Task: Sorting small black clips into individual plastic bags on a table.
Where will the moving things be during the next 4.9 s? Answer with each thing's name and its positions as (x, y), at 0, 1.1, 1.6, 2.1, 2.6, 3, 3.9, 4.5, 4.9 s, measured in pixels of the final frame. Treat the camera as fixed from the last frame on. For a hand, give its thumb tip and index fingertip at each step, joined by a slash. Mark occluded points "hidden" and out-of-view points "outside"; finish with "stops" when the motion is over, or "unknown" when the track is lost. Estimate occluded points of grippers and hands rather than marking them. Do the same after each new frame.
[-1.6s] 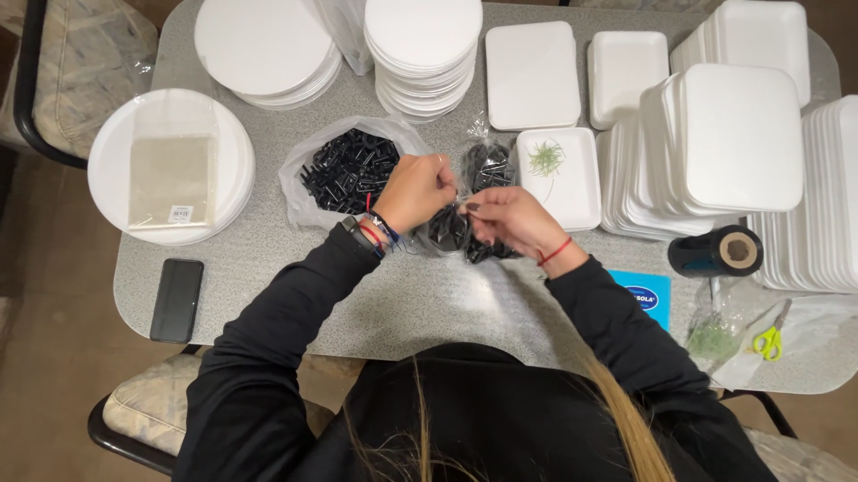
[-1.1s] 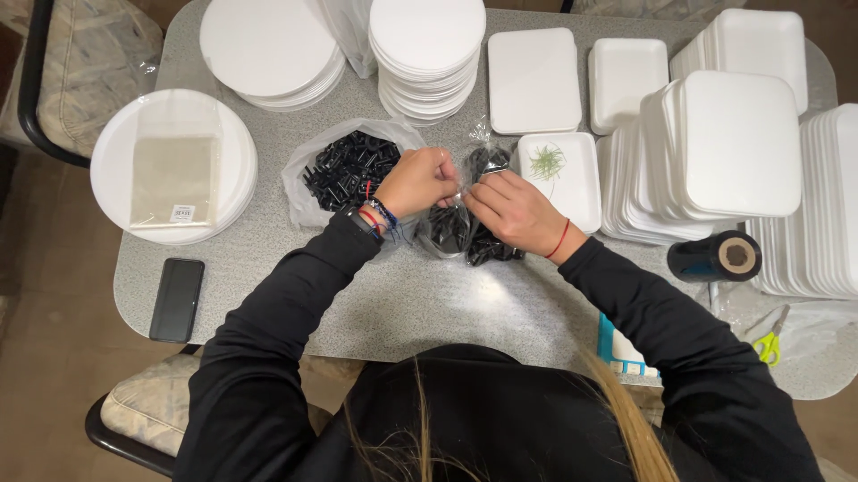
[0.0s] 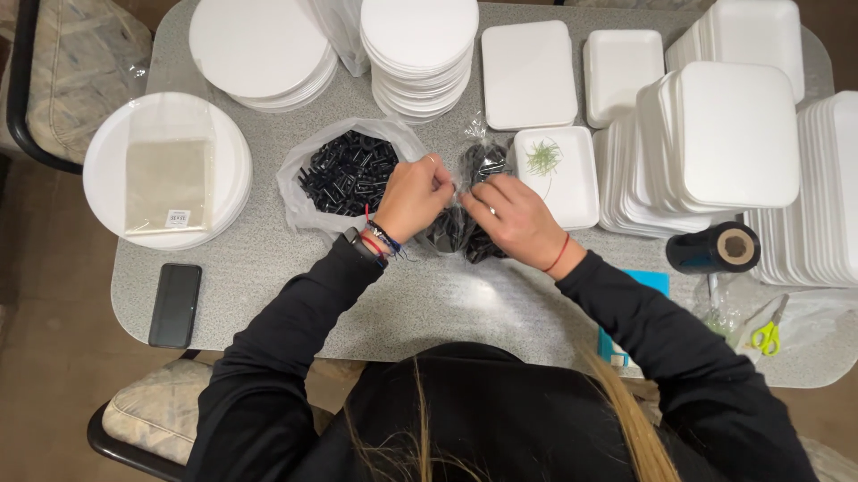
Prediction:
filled clear bag of black clips: (449, 229) (456, 224) (448, 226) (447, 221) (462, 214) (516, 160) (519, 64) (531, 60) (531, 60)
left hand: (449, 183)/(443, 181) (451, 194)/(451, 183) (439, 198)/(440, 183) (434, 200)/(437, 185) (437, 185)/(429, 138) (394, 236)/(381, 189) (342, 266)/(328, 234) (354, 188)/(355, 163) (366, 138)/(340, 117)
right hand: (482, 211)/(467, 191) (472, 208)/(473, 188) (486, 194)/(486, 193) (424, 255)/(464, 182) (466, 226)/(494, 168) (536, 134)/(555, 96) (518, 26)/(524, 34) (508, 197)/(508, 181) (518, 263)/(515, 253)

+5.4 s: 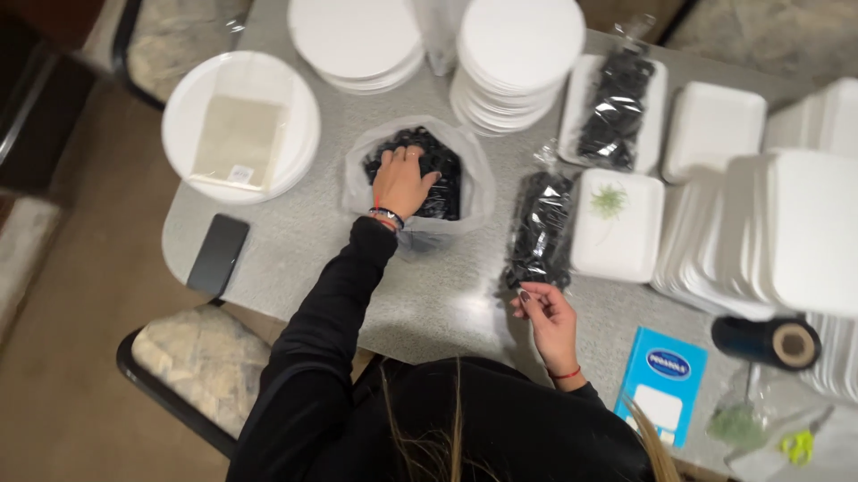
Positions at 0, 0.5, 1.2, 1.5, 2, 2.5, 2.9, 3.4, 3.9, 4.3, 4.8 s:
pack of clear plastic bags with label: (236, 139) (241, 160) (252, 161) (253, 157) (333, 168) (514, 347) (501, 346) (496, 361) (503, 356) (506, 356) (513, 357)
left hand: (436, 175)/(420, 153) (238, 158)/(198, 151) (241, 168)/(192, 152) (234, 159)/(215, 157) (281, 175)/(279, 149) (452, 318)/(489, 302) (434, 304)/(451, 274) (437, 300)/(444, 276) (449, 307)/(458, 283) (457, 311)/(467, 288) (466, 317)/(470, 293)
right hand: (526, 295)/(523, 286) (532, 289)/(528, 280) (525, 274)/(523, 263) (536, 272)/(534, 260) (591, 271)/(589, 258) (680, 275)/(729, 211) (688, 261)/(700, 264) (691, 282)/(708, 293) (643, 287)/(605, 260) (574, 300)/(551, 270) (568, 291)/(554, 282)

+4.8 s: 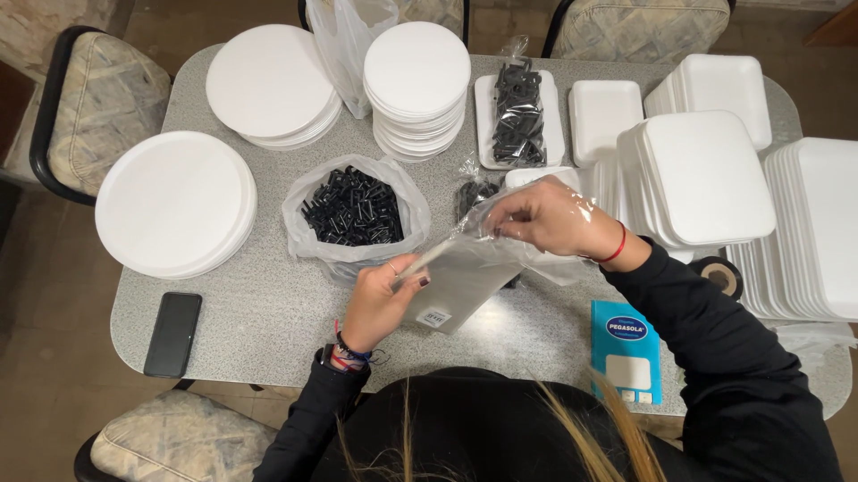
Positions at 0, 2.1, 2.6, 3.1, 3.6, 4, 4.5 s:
pack of clear plastic bags with label: (460, 280) (223, 244) (202, 221) (194, 211) stops
single clear plastic bag: hidden (654, 5) (553, 200) (512, 230) (449, 305) (463, 315) (470, 309)
left hand: (425, 278)/(424, 258) (186, 251)/(170, 238) (169, 206)/(153, 194) (178, 193)/(139, 180) (447, 289)/(449, 259) (446, 258)/(448, 256) (455, 261)/(442, 253)
right hand: (500, 232)/(488, 228) (750, 31)/(711, 57) (640, 148)/(641, 146) (603, 212)/(599, 204) (477, 281)/(471, 270) (504, 284)/(490, 283) (501, 281)/(512, 282)

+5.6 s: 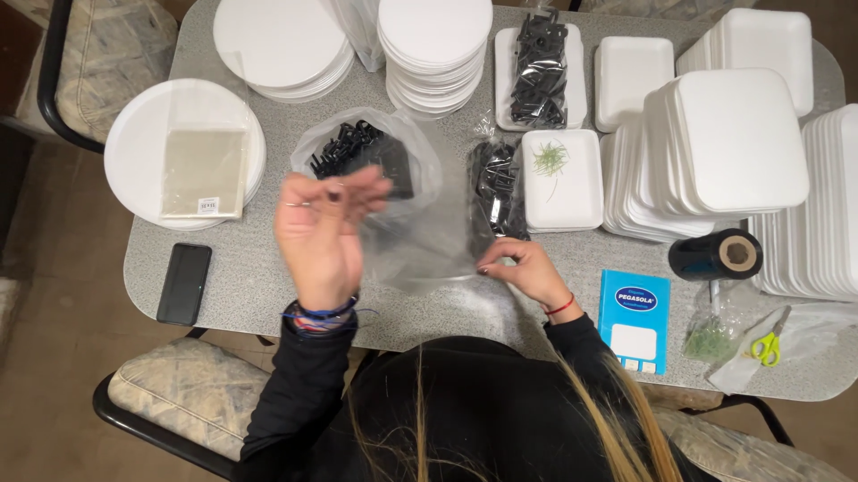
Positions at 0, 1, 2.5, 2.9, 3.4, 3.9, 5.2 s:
single clear plastic bag: (422, 234) (455, 270) (444, 262) (450, 236) (454, 232) (451, 281) (463, 271)
left hand: (335, 187)/(333, 189) (370, 269)/(354, 244) (405, 242)/(425, 230) (445, 258)/(467, 225) (449, 279)/(479, 237) (431, 253)/(457, 221) (432, 251)/(463, 211)
right hand: (483, 270)/(481, 265) (528, 231)/(539, 239) (471, 243)/(485, 232) (461, 276)/(453, 270) (452, 271)/(439, 251) (459, 281)/(442, 260) (478, 273)/(447, 248)

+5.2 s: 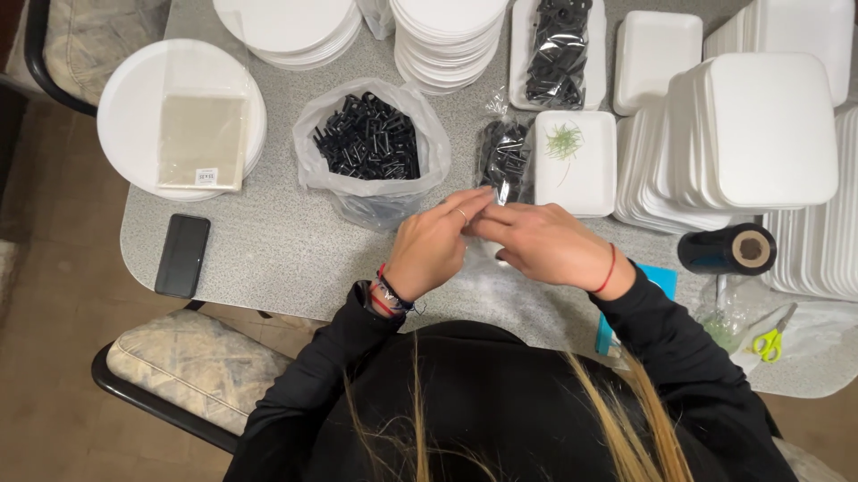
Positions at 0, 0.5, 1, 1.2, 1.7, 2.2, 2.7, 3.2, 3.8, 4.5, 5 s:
single clear plastic bag: (485, 257) (480, 244) (480, 199) (483, 193) (485, 210) (489, 200) (499, 213) (507, 214) (498, 202) (505, 189) (510, 188)
small black clip: hidden hidden hidden hidden hidden (432, 116) (503, 190) hidden hidden hidden hidden
left hand: (454, 233)/(490, 194) (439, 221)/(478, 179) (401, 144)/(411, 122) (388, 114)/(391, 107) (385, 139)/(391, 137) (415, 124)/(424, 106) (499, 180)/(495, 173) (505, 181)/(501, 179) (474, 174)/(495, 171) (411, 130)/(406, 105) (411, 151)/(398, 117)
right hand: (500, 261)/(470, 232) (517, 250)/(514, 234) (525, 209)/(525, 200) (527, 206)/(525, 198) (527, 204)/(527, 195) (523, 198)/(526, 190) (527, 216)/(527, 209) (536, 220)/(536, 209) (536, 214)/(540, 201) (521, 203)/(527, 193) (520, 201)/(529, 190)

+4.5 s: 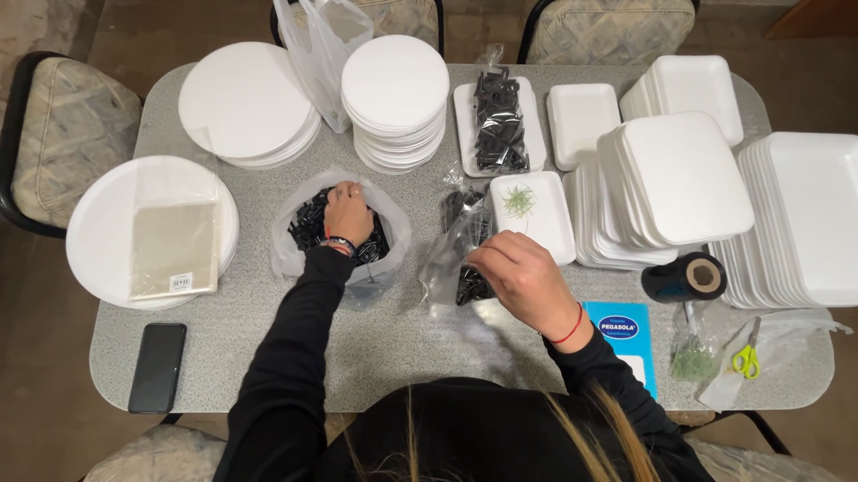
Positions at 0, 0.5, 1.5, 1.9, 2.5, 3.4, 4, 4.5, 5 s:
single clear plastic bag: (453, 257) (457, 256) (448, 257) (438, 274) (449, 275) (445, 267) (437, 264) stops
small black clip: hidden hidden (391, 205) (448, 251) (452, 257) hidden hidden hidden hidden
left hand: (369, 209)/(360, 187) (372, 226)/(355, 198) (376, 204)/(378, 202) (444, 246)/(461, 231) (448, 247)/(449, 238) (447, 263)/(437, 248) (362, 220)/(363, 215) (359, 227)/(360, 212) (368, 240)/(374, 226)
right hand: (470, 267)/(473, 258) (469, 265)/(474, 255) (471, 264)/(466, 255) (473, 273)/(463, 265) (475, 282)/(466, 276) (485, 273)/(469, 266) (476, 268)/(465, 256) stops

